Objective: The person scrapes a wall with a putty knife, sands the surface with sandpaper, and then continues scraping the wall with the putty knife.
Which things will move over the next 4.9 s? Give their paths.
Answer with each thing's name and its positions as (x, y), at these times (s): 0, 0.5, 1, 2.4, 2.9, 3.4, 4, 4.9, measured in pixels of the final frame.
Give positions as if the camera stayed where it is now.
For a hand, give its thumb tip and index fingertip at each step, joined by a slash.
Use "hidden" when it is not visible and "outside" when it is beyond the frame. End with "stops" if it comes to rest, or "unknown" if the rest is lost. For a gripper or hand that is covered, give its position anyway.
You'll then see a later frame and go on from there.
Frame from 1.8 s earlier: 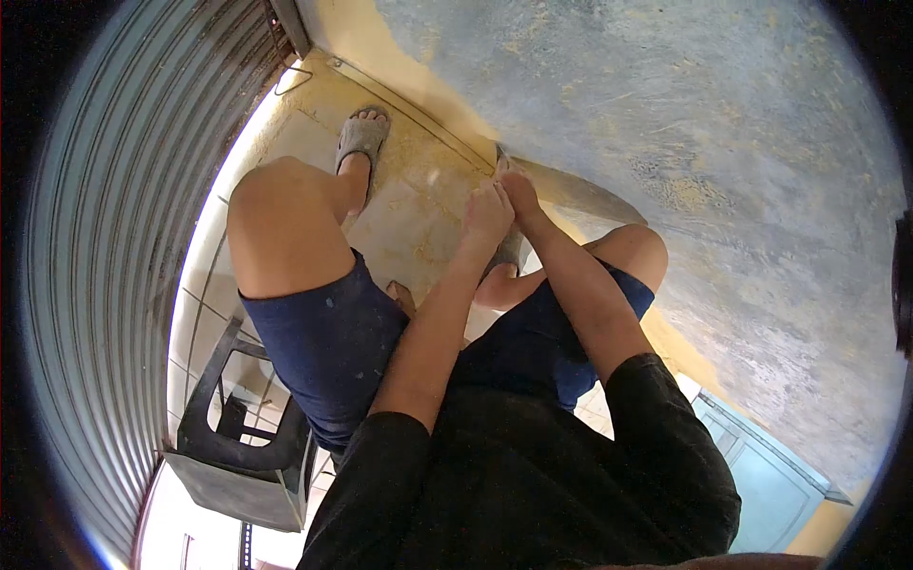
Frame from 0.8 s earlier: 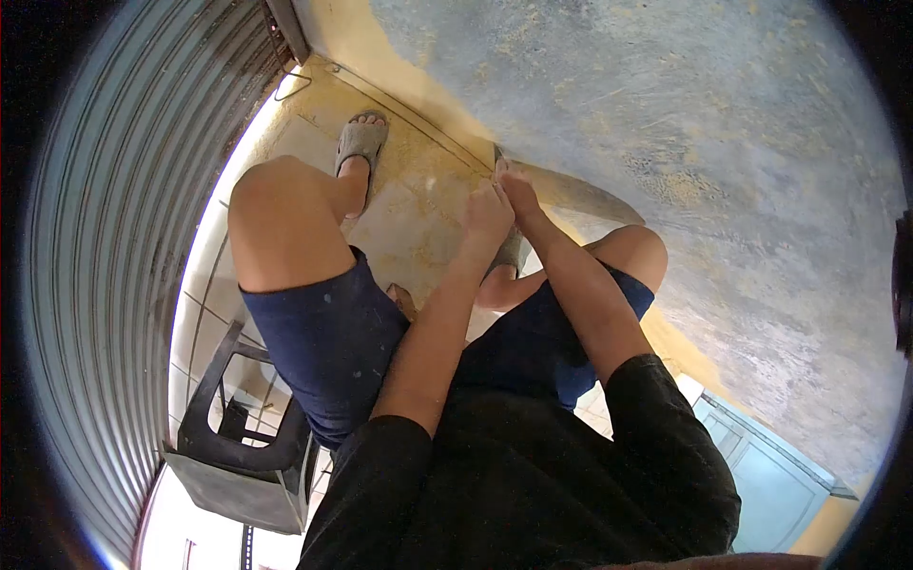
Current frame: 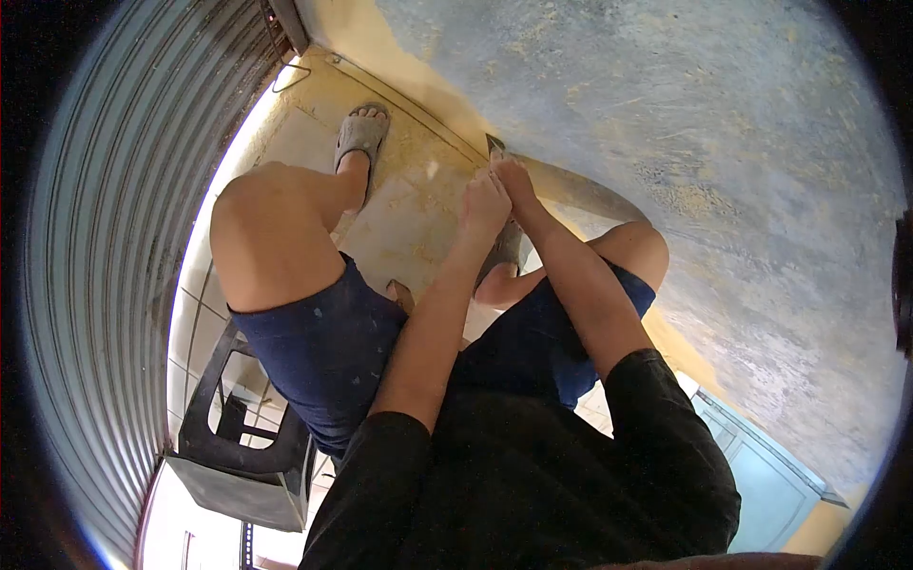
putty knife with pale handle: (495, 152) (510, 166) (498, 155) (507, 166) (497, 157) (495, 153) (512, 166) (503, 159)
left hand: (496, 175)/(491, 181) (512, 194)/(504, 191) (495, 180)/(491, 185) (506, 191)/(501, 195) (496, 187)/(491, 188) (494, 178)/(490, 177) (514, 195)/(506, 197) (505, 187)/(499, 182)

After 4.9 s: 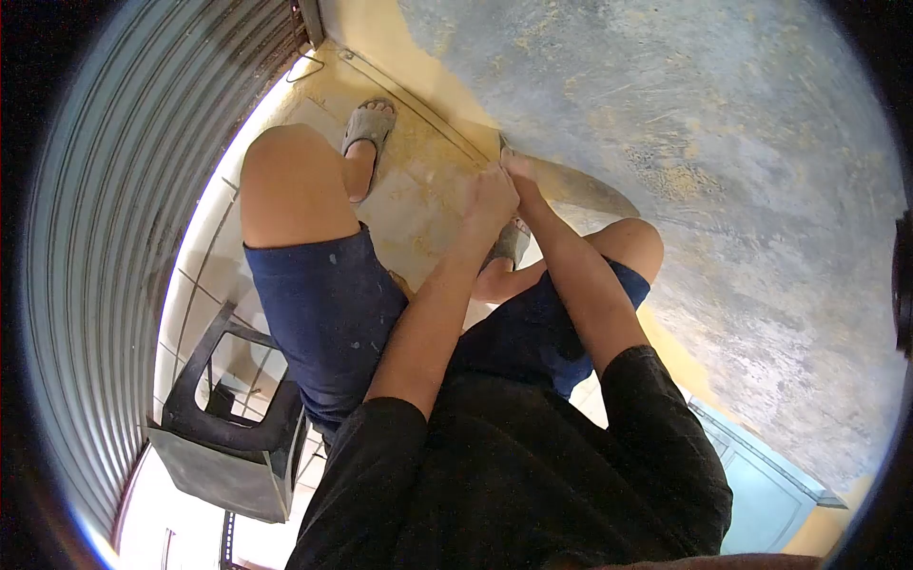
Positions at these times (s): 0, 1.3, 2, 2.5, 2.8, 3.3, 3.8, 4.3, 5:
putty knife with pale handle: (504, 151) (501, 147) (511, 155) (490, 138) (504, 149) (496, 141) (508, 152) (496, 141) (498, 142)

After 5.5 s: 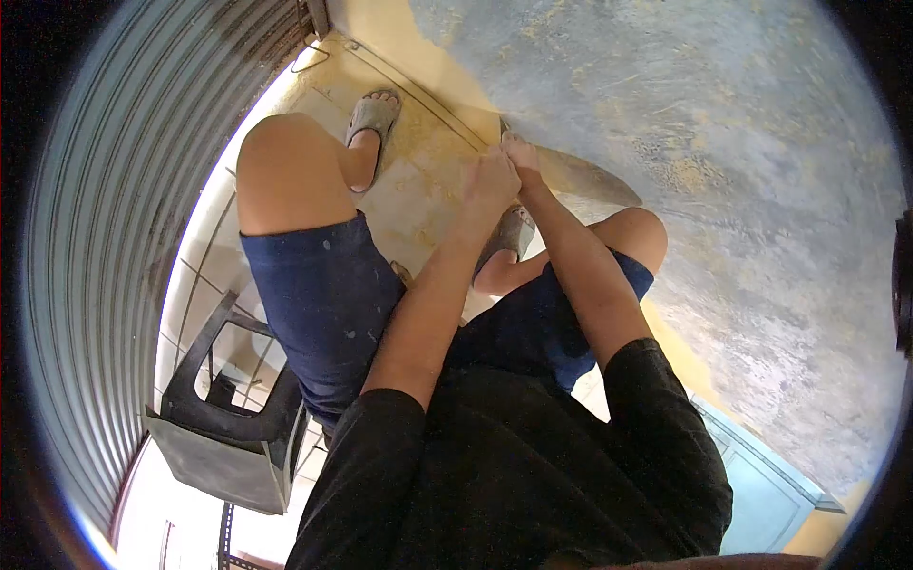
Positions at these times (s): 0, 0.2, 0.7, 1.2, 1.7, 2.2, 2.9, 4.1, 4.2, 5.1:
putty knife with pale handle: (505, 135) (508, 136) (499, 129) (504, 134) (503, 132) (497, 129) hidden hidden hidden (470, 191)
large gray sandpaper sheet: (217, 465) (217, 465) (217, 465) (217, 465) (217, 465) (217, 465) (217, 465) (207, 476) (207, 482) (222, 504)
left hand: (506, 166)/(501, 164) (511, 165)/(505, 162) (500, 147)/(495, 150) (508, 155)/(499, 158) (508, 156)/(498, 158) (498, 148)/(492, 152) (488, 157)/(481, 151) (202, 456)/(189, 461) (196, 472)/(180, 472) (212, 481)/(209, 480)
right hand: (494, 147)/(502, 147) (503, 150)/(510, 143) (488, 143)/(497, 140) (494, 156)/(500, 144) (493, 150)/(498, 148) (486, 148)/(495, 149) (466, 172)/(465, 156) (448, 194)/(442, 175) (455, 194)/(450, 170) (467, 198)/(477, 193)

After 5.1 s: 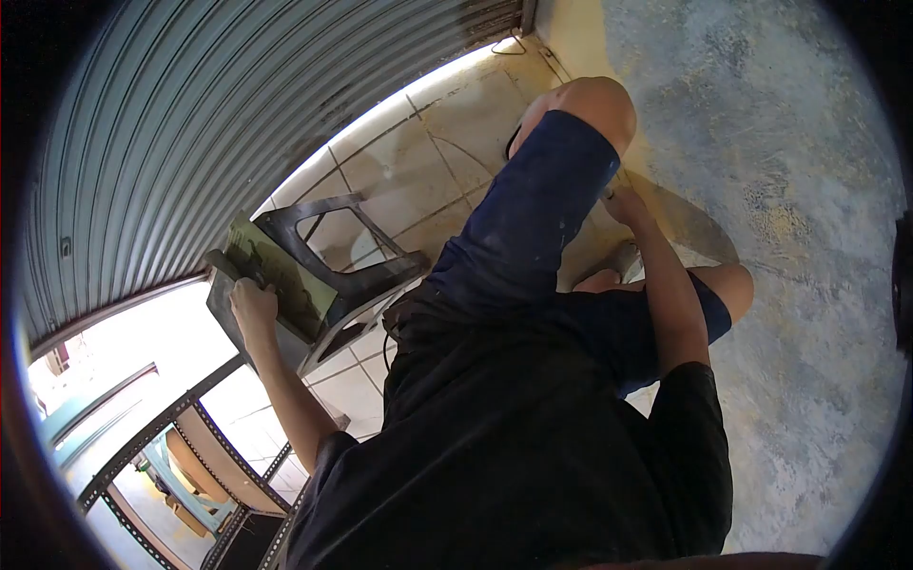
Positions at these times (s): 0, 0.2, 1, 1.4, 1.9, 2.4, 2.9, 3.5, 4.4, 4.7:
putty knife with pale handle: (608, 195) (605, 194) (612, 179) (686, 188) (669, 232) (678, 236) (679, 237) (682, 244) (670, 241) (669, 240)
small dark sandpaper piece: (250, 266) (248, 260) (309, 136) (617, 103) (639, 183) (669, 183) (688, 168) (664, 160) (665, 179) (658, 170)
large gray sandpaper sheet: (250, 319) (250, 315) (274, 278) stops
left hand: (262, 289)/(257, 290) (261, 290)/(255, 291) (240, 180)/(253, 180) (596, 75)/(582, 75) (641, 178)/(640, 177) (674, 184)/(676, 172) (697, 176)/(695, 167) (669, 159)/(674, 157) (666, 178)/(670, 172) (659, 169)/(662, 167)
right hand: (604, 198)/(613, 200) (597, 192)/(612, 198) (600, 172)/(607, 175) (674, 182)/(670, 197) (677, 249)/(673, 248) (687, 250)/(684, 260) (690, 255)/(684, 260) (689, 261)/(686, 271) (679, 262)/(676, 270) (677, 260)/(675, 266)

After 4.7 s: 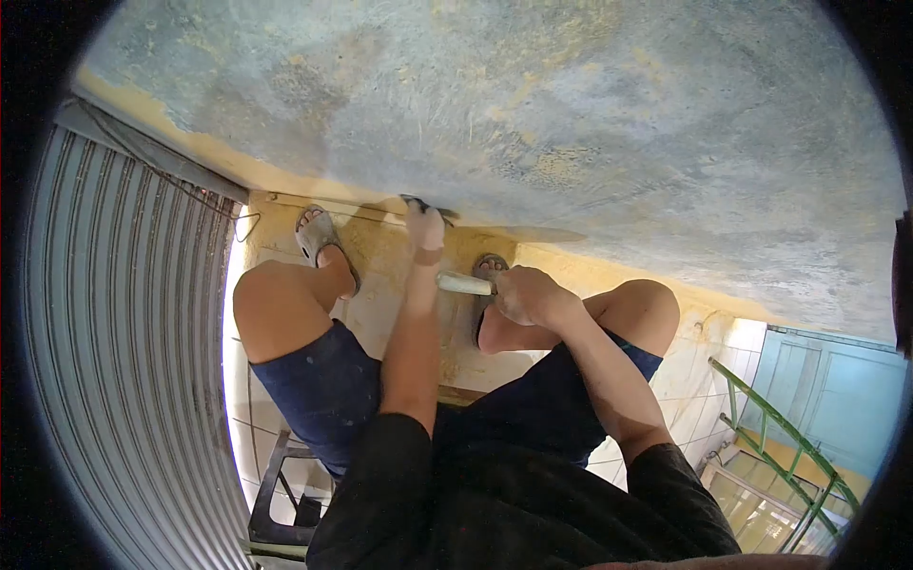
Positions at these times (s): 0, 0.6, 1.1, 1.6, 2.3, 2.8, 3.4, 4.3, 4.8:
putty knife with pale handle: (481, 288) (470, 291) (471, 295) (466, 302) (477, 292) (466, 270) (418, 299) (390, 279) (358, 236)
small dark sandpaper piece: (428, 208) (438, 212) (433, 212) (444, 211) (418, 255) (438, 248) (360, 278) (392, 308) (473, 289)
left hand: (427, 207)/(429, 201) (433, 209)/(436, 204) (436, 206)/(435, 201) (455, 220)/(455, 220) (409, 253)/(411, 249) (426, 238)/(431, 237) (359, 258)/(355, 234) (405, 264)/(377, 250) (358, 227)/(326, 219)
right hand: (504, 297)/(510, 298) (498, 305)/(508, 304) (499, 307)/(507, 309) (499, 319)/(506, 318) (490, 299)/(501, 293) (443, 256)/(465, 276) (414, 304)/(424, 289) (397, 308)/(397, 295) (477, 290)/(478, 263)

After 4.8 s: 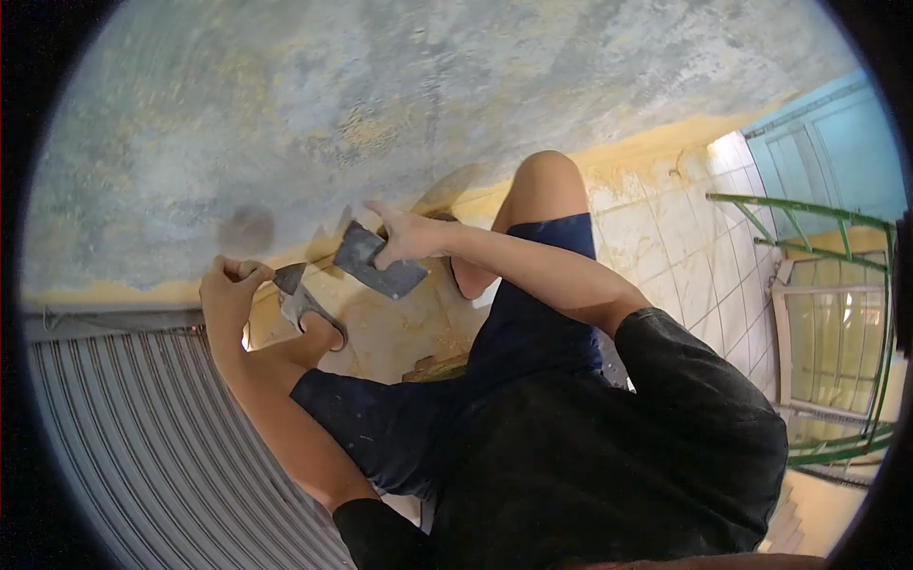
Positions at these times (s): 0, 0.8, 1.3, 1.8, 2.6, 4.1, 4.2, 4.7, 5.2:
putty knife with pale handle: (268, 275) (309, 253) (287, 266) (282, 272) (273, 279) (259, 273) (261, 271) (262, 272) (301, 223)
small dark sandpaper piece: (378, 261) (493, 208) (469, 177) (470, 175) (404, 212) (472, 168) (457, 188) (428, 195) (428, 198)
left hand: (264, 269)/(244, 277) (303, 253)/(284, 258) (277, 268)/(260, 277) (269, 274)/(258, 281) (263, 278)/(246, 289) (250, 272)/(240, 281) (250, 270)/(240, 281) (254, 273)/(244, 282) (290, 235)/(277, 240)
right hand: (378, 259)/(372, 240) (498, 186)/(482, 184) (471, 177)/(500, 169) (463, 179)/(476, 163) (407, 207)/(410, 197) (465, 172)/(489, 161) (457, 180)/(472, 176) (434, 188)/(437, 181) (440, 187)/(444, 177)

